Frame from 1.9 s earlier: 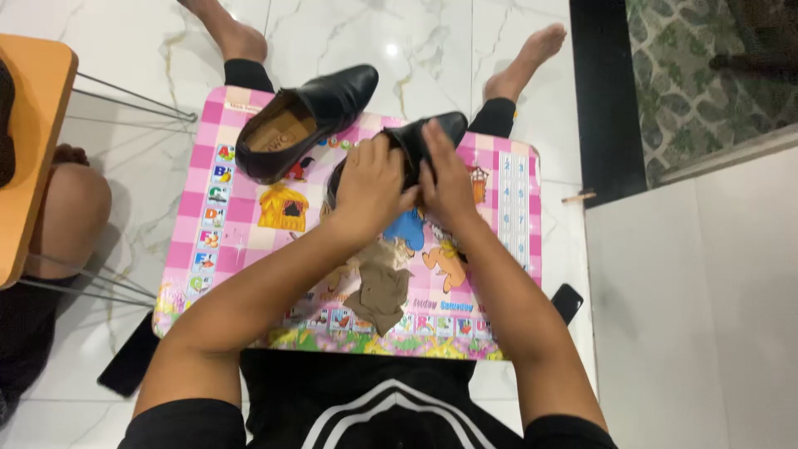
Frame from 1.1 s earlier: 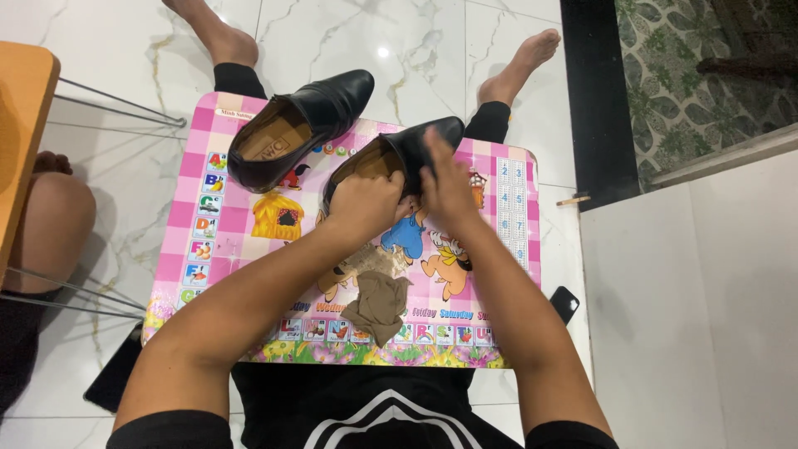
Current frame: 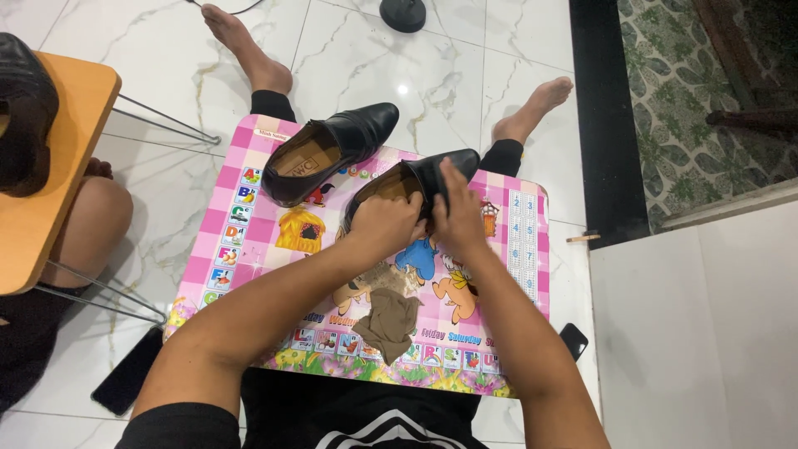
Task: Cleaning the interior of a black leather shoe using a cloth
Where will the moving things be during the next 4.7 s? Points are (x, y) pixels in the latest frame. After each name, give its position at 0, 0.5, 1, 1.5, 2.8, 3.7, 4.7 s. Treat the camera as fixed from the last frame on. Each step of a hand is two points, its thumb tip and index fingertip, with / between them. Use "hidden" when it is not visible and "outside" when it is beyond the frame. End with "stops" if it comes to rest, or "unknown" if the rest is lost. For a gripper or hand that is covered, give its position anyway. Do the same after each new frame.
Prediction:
black shoe polishing sponge: (441, 181) (458, 170) (446, 179) (443, 186) (449, 183) stops
right hand: (439, 201)/(441, 168) (453, 182)/(462, 149) (442, 191)/(444, 158) (437, 197)/(442, 165) (443, 195)/(449, 164) (441, 191)/(447, 161) (440, 190)/(447, 158)

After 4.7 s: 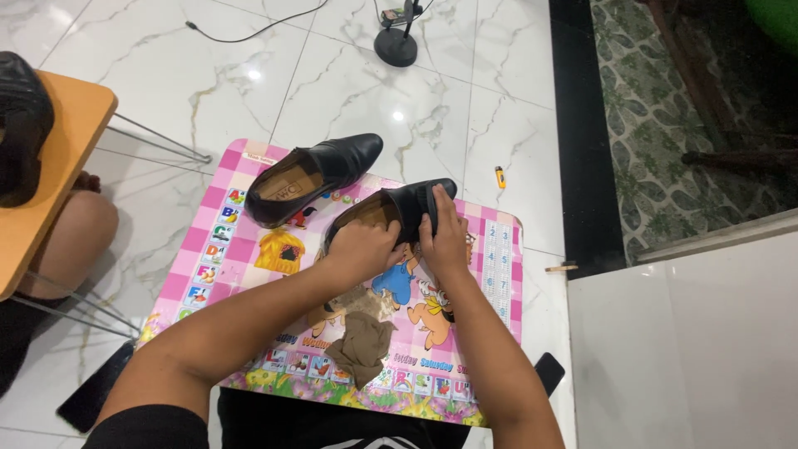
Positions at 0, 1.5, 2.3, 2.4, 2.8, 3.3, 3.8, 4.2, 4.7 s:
black shoe polishing sponge: (433, 208) (431, 209) (424, 215) (419, 217) (424, 213) (432, 205) (440, 205) (439, 208) (427, 210)
right hand: (425, 216)/(432, 187) (423, 222)/(430, 191) (418, 225)/(425, 196) (414, 228)/(420, 198) (417, 226)/(423, 197) (428, 218)/(432, 189) (432, 219)/(440, 190) (429, 220)/(438, 192) (422, 218)/(432, 190)

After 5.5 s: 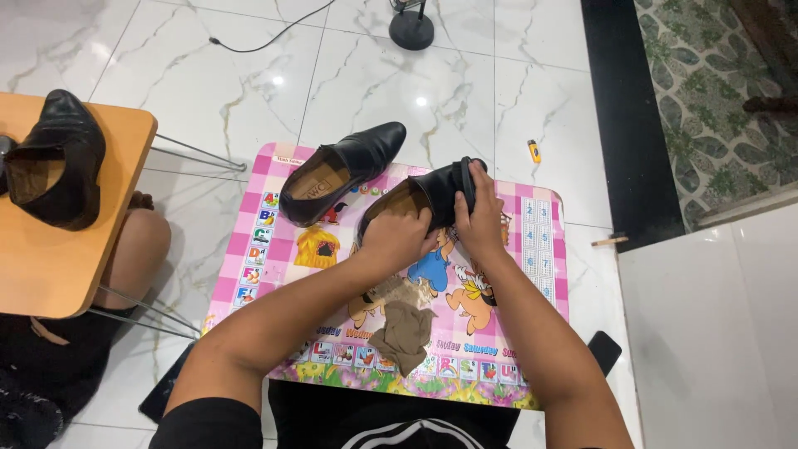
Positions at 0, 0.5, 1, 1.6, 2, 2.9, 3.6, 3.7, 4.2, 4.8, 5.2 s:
black shoe polishing sponge: (468, 183) (468, 185) (468, 185) (468, 186) (467, 185) (467, 185) (467, 184) (468, 184) (461, 190) (446, 190) (455, 187)
right hand: (458, 194)/(468, 165) (457, 196)/(469, 164) (457, 196)/(468, 164) (456, 197)/(469, 165) (456, 197)/(469, 165) (455, 196)/(467, 165) (455, 196)/(468, 164) (455, 196)/(468, 164) (451, 203)/(459, 169) (447, 202)/(449, 170) (454, 199)/(457, 165)

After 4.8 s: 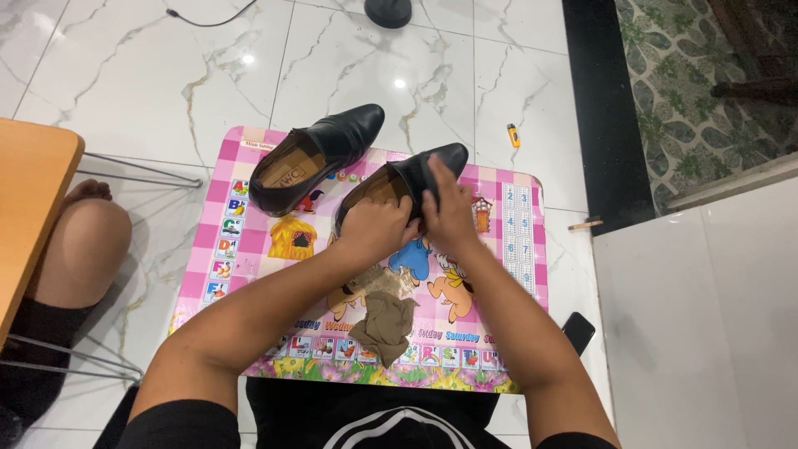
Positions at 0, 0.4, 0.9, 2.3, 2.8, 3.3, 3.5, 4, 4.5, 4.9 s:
black shoe polishing sponge: (428, 180) (437, 177) (455, 168) (432, 184) (449, 172) (434, 185) (445, 176) (430, 186) (426, 187) (433, 180)
right hand: (428, 192)/(431, 159) (436, 189)/(439, 155) (447, 183)/(452, 149) (432, 198)/(434, 168) (443, 190)/(449, 156) (433, 196)/(437, 164) (440, 191)/(444, 159) (429, 197)/(433, 166) (428, 201)/(429, 170) (432, 196)/(436, 164)

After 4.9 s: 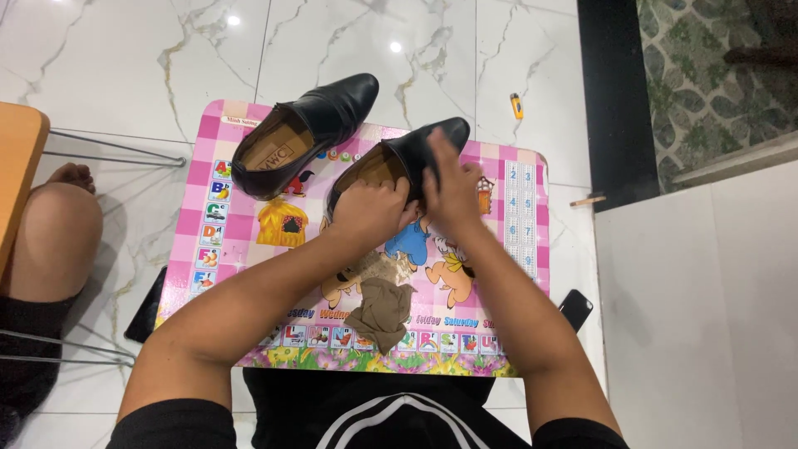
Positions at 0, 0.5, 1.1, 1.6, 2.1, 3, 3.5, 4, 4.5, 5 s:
black shoe polishing sponge: (430, 153) (454, 139) (441, 152) (456, 140) (415, 173) (429, 160) (458, 144) (417, 168) (418, 168) (451, 147)
right hand: (429, 170)/(434, 135) (443, 161)/(449, 126) (440, 171)/(443, 135) (445, 167)/(451, 126) (421, 192)/(421, 149) (435, 190)/(435, 138) (447, 180)/(459, 129) (427, 197)/(424, 148) (428, 194)/(420, 147) (447, 178)/(446, 132)

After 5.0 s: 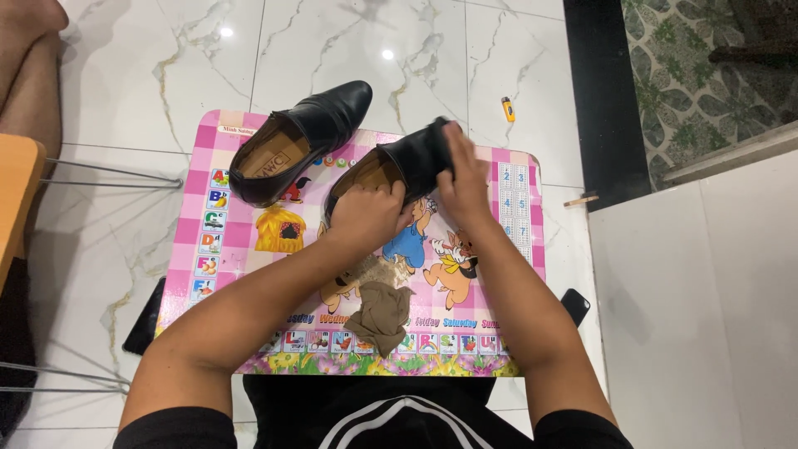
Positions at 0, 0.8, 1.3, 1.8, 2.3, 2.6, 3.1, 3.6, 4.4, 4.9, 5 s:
black shoe polishing sponge: (444, 145) (441, 145) (410, 172) (415, 167) (428, 156) (425, 159) (428, 155) (412, 169) (422, 160) (436, 158) (432, 161)
right hand: (442, 176)/(439, 129) (439, 179)/(436, 133) (419, 193)/(410, 150) (425, 190)/(414, 147) (432, 185)/(426, 142) (430, 184)/(423, 142) (432, 184)/(424, 140) (420, 191)/(412, 151) (431, 187)/(423, 145) (436, 184)/(433, 141) (431, 185)/(430, 143)

